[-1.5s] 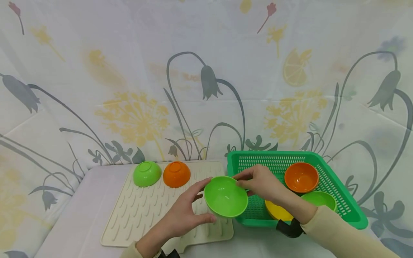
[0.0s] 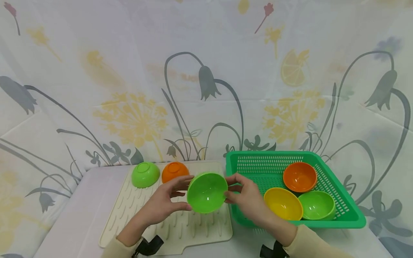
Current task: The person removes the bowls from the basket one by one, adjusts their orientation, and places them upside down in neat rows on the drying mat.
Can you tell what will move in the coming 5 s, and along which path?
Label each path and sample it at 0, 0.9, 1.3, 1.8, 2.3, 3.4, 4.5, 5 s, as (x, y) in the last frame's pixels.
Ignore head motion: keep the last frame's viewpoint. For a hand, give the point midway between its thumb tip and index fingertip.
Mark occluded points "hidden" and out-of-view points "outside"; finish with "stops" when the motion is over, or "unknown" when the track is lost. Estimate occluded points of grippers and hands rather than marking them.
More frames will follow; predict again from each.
green plastic bowl: (207, 192) (200, 192) (200, 192) (201, 193) (201, 195) (193, 188) (199, 175) (203, 173)
left hand: (196, 190) (190, 195) (191, 199) (191, 198) (189, 195) (190, 188) (198, 176) (201, 173)
right hand: (225, 187) (214, 191) (214, 188) (215, 187) (213, 191) (204, 187) (211, 174) (213, 173)

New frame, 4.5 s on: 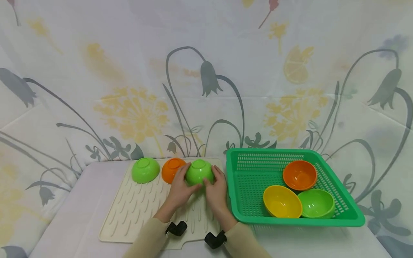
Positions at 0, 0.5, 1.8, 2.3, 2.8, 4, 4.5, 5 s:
right hand: (211, 171) (213, 170) (204, 166) (213, 155) (247, 150) (273, 183) (277, 187) (277, 183)

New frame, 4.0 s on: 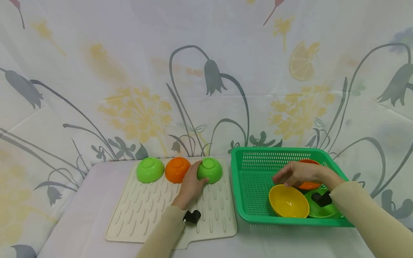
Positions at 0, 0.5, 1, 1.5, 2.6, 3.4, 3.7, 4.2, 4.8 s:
yellow plastic bowl: (289, 201) (287, 202) (285, 198) (280, 187) (253, 193) (228, 204) (218, 202) (210, 201) (209, 202)
left hand: (207, 169) (207, 169) (207, 169) (207, 169) (206, 169) (203, 171) (198, 177) (194, 192) (197, 197)
right hand: (279, 183) (283, 187) (283, 183) (283, 173) (261, 177) (238, 188) (231, 186) (224, 187) (223, 188)

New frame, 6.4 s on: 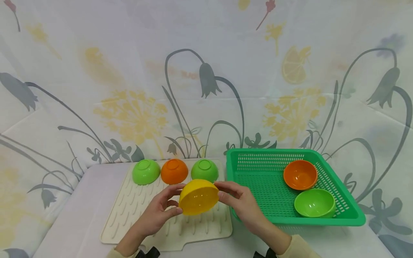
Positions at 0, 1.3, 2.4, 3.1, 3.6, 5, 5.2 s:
yellow plastic bowl: (199, 197) (202, 198) (200, 201) (183, 203) (166, 200) (138, 201) (137, 201)
left hand: (187, 196) (191, 198) (195, 200) (183, 201) (167, 198) (135, 201) (135, 200)
right hand: (218, 187) (212, 190) (208, 198) (193, 200) (179, 199) (147, 208) (147, 208)

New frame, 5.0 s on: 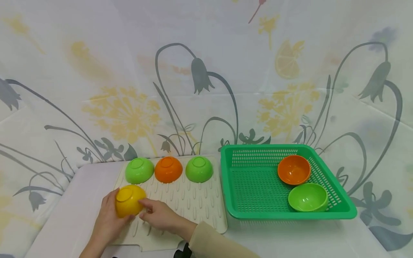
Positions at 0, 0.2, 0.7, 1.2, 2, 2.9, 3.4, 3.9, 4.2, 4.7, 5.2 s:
orange plastic bowl: (294, 170) (294, 170) (294, 170) (294, 170) (294, 170) (294, 170) (292, 171) (291, 168) (287, 164) (278, 165) (266, 170)
right hand: (141, 208) (141, 208) (144, 205) (161, 189) (249, 159) (303, 153) (305, 160) (304, 159) (300, 155) (288, 155) (276, 159)

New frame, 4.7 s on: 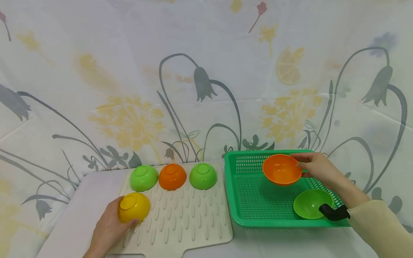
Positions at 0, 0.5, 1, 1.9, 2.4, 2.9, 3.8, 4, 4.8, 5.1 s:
orange plastic bowl: (282, 170) (270, 176) (258, 184) (226, 197) (206, 201) (199, 202) (200, 204) (199, 203) (196, 201) (196, 201)
right hand: (293, 160) (280, 164) (268, 171) (237, 183) (221, 186) (215, 188) (216, 193) (216, 193) (211, 190) (211, 189)

